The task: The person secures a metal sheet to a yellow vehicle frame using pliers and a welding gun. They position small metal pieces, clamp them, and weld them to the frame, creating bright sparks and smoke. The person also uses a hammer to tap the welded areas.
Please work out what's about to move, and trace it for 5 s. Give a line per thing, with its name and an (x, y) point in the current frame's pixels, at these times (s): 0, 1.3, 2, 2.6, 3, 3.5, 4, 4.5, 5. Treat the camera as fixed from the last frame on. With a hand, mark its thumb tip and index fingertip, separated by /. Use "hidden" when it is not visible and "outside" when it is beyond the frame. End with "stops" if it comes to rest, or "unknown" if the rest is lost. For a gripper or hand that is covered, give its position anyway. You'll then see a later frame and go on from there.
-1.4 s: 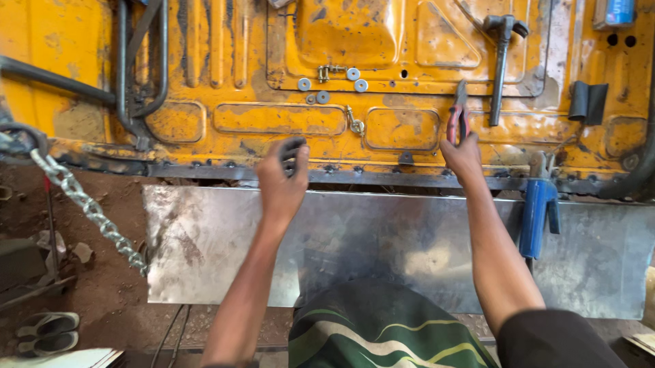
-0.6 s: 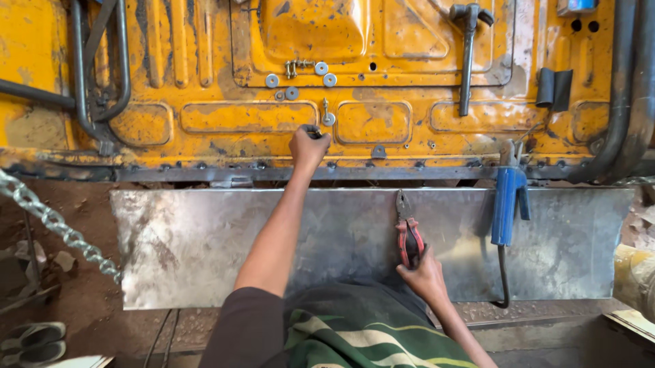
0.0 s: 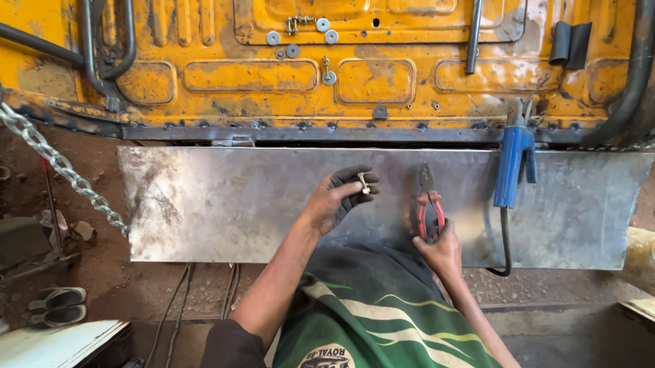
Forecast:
red-handled pliers: (429, 204) (496, 212) (435, 182) (450, 80) stops
brass bolt: (363, 184) (386, 235) (351, 221) (364, 218) (385, 227) (394, 225) (389, 227) (384, 227) (377, 217)
left hand: (360, 185)/(370, 167) (389, 235)/(392, 230) (357, 220)/(354, 210) (372, 219)/(367, 212) (395, 230)/(386, 221) (394, 230)/(391, 220) (388, 233)/(387, 223) (381, 237)/(380, 228) (376, 225)/(370, 223)
right hand: (416, 238)/(439, 225) (459, 218)/(469, 225) (417, 203)/(426, 200) (435, 104)/(470, 83) (394, 216)/(389, 218) (404, 231)/(390, 212) (403, 218)/(384, 208) (398, 213)/(380, 209) (390, 212)/(382, 208)

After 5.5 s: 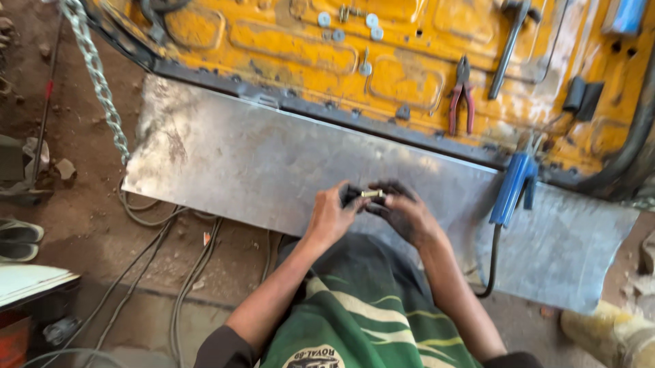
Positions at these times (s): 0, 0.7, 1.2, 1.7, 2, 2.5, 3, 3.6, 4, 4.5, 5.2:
brass bolt: (372, 193) (372, 189) (370, 189) (360, 185) (332, 177) (309, 192) (303, 180) (288, 180) (290, 177) hidden hidden
steel bolt: (366, 56) (366, 56) (366, 56) (366, 56) (366, 56) (371, 46) (328, 70) (213, 53) stops
brass bolt: (344, 14) (344, 14) (344, 14) (344, 14) (344, 14) (344, 14) (344, 14) (344, 14) outside (327, 149) (335, 235)
left hand: (367, 197)/(360, 194) (366, 194)/(358, 187) (363, 188)/(363, 189) (352, 183)/(353, 190) (329, 181)/(332, 176) (302, 174)/(311, 187) (294, 156)/(309, 167) (280, 158)/(294, 168) (272, 156)/(298, 156) (316, 159)/(330, 182) (346, 202)/(348, 205)
right hand: (387, 198)/(377, 191) (388, 189)/(384, 182) (369, 202)/(371, 183) (365, 191)/(365, 181) (383, 120)/(380, 119) (364, 60)/(382, 64) (346, 70)/(349, 80) (296, 47)/(307, 47) (340, 18)/(354, 13) (351, 155)/(353, 165) (362, 201)/(347, 195)

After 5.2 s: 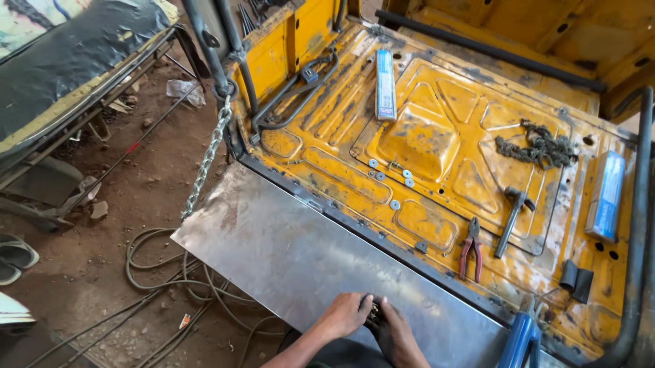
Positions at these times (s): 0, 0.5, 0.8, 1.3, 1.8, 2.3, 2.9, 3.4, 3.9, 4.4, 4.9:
brass bolt: (374, 308) (375, 313) (379, 308) (377, 303) (372, 300) (371, 295) (374, 268) (354, 235) (338, 225) (344, 246) hidden
brass bolt: (395, 166) (395, 166) (395, 166) (395, 166) (395, 166) (395, 166) (395, 166) (395, 166) (395, 166) (399, 156) (403, 147)
left hand: (371, 298)/(370, 304) (371, 295)/(366, 307) (376, 293)/(371, 302) (375, 288)/(369, 298) (369, 285)/(363, 295) (363, 280)/(359, 309) (368, 265)/(364, 283) (348, 241)/(349, 252) (332, 229)/(331, 232) (339, 244)/(343, 245) (338, 249)/(344, 262)
right hand: (382, 304)/(368, 297) (376, 325)/(367, 308) (379, 319)/(370, 302) (381, 305)/(370, 296) (377, 304)/(367, 294) (363, 297)/(365, 291) (370, 274)/(367, 269) (353, 244)/(347, 237) (338, 185)/(338, 181) (388, 150)/(389, 139) (409, 158)/(407, 156)

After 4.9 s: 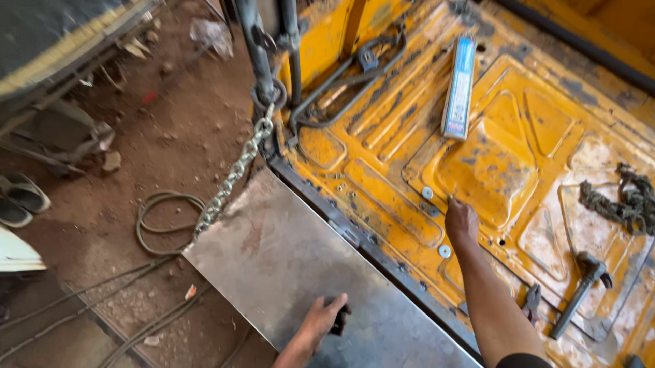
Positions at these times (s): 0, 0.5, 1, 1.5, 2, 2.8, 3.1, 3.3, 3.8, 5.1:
brass bolt: (451, 198) (397, 330) outside outside outside outside (355, 322) (346, 300) (352, 294) hidden
left hand: (343, 297)/(346, 314) (377, 321)/(369, 317) outside outside outside (368, 366)/outside (347, 316)/(340, 341) (337, 299)/(335, 316) (340, 305)/(345, 311) outside
right hand: (452, 206)/(450, 203) (399, 323)/(398, 313) outside outside outside outside (376, 307)/(372, 305) (367, 233)/(366, 231) (437, 216)/(435, 201) outside

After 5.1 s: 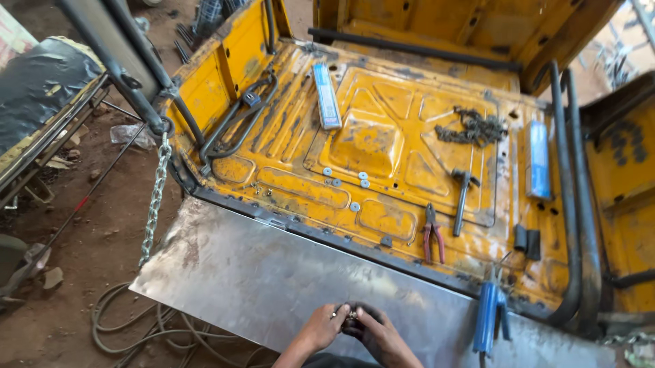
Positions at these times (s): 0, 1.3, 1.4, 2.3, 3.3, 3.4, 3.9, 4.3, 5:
brass bolt: hidden hidden hidden hidden hidden hidden (303, 277) (309, 268) (307, 235)
silver washer: (327, 171) (327, 171) (327, 171) (312, 262) (305, 232) (305, 210) (291, 205) stops
dark grey washer: (336, 183) (336, 183) (336, 183) (336, 183) (336, 183) (336, 183) (339, 187) (334, 220) (317, 235)
left hand: (347, 305)/(344, 318) (307, 288)/(313, 286) (305, 283)/(306, 278) (318, 275)/(312, 276) (298, 273)/(296, 276) (295, 279)/(297, 275) (301, 279)/(299, 266) (305, 270)/(308, 270) (298, 280)/(299, 278)
right hand: (357, 316)/(346, 307) (296, 215)/(289, 214) (290, 211)/(288, 206) (318, 265)/(316, 264) (312, 235)/(310, 231) (310, 217)/(306, 211) (337, 201)/(336, 187) (328, 219)/(330, 222) (315, 231)/(315, 229)

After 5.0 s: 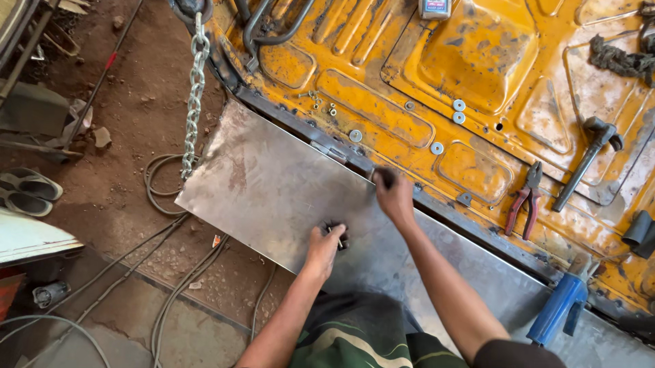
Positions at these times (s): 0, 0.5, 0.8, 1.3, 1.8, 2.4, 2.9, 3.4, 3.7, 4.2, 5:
brass bolt: hidden hidden hidden hidden hidden (333, 233) (344, 221) (353, 228) (363, 240) (369, 236) (398, 225)
brass bolt: hidden (347, 219) (358, 219) (365, 229) (364, 236) (368, 117) hidden hidden hidden hidden hidden
brass bolt: (365, 173) (369, 143) stops
dark grey washer: (377, 176) (365, 140) stops
silver washer: (437, 148) (427, 154) (421, 157) (405, 195) (365, 236) (368, 116) (359, 126) stops
silver washer: (458, 118) (458, 118) (458, 118) (458, 118) (458, 118) (458, 118) (454, 114) (432, 136) (422, 159) (404, 203) (399, 226)
left hand: (344, 228)/(345, 225) (345, 218)/(344, 206) (355, 216)/(358, 211) (366, 242)/(361, 237) (368, 247)/(364, 243) (338, 235)/(343, 230) (346, 228)/(351, 215) (352, 237)/(358, 225) (358, 244)/(364, 237) (365, 245)/(367, 239) (361, 243)/(361, 238)
right hand: (377, 174)/(377, 170) (426, 145)/(429, 123) (425, 165)/(425, 156) (411, 182)/(405, 180) (369, 236)/(363, 229) (383, 141)/(367, 120) (450, 126)/(448, 114) (440, 146)/(436, 141) (430, 159)/(428, 132) (410, 191)/(408, 186) (399, 226)/(399, 222)

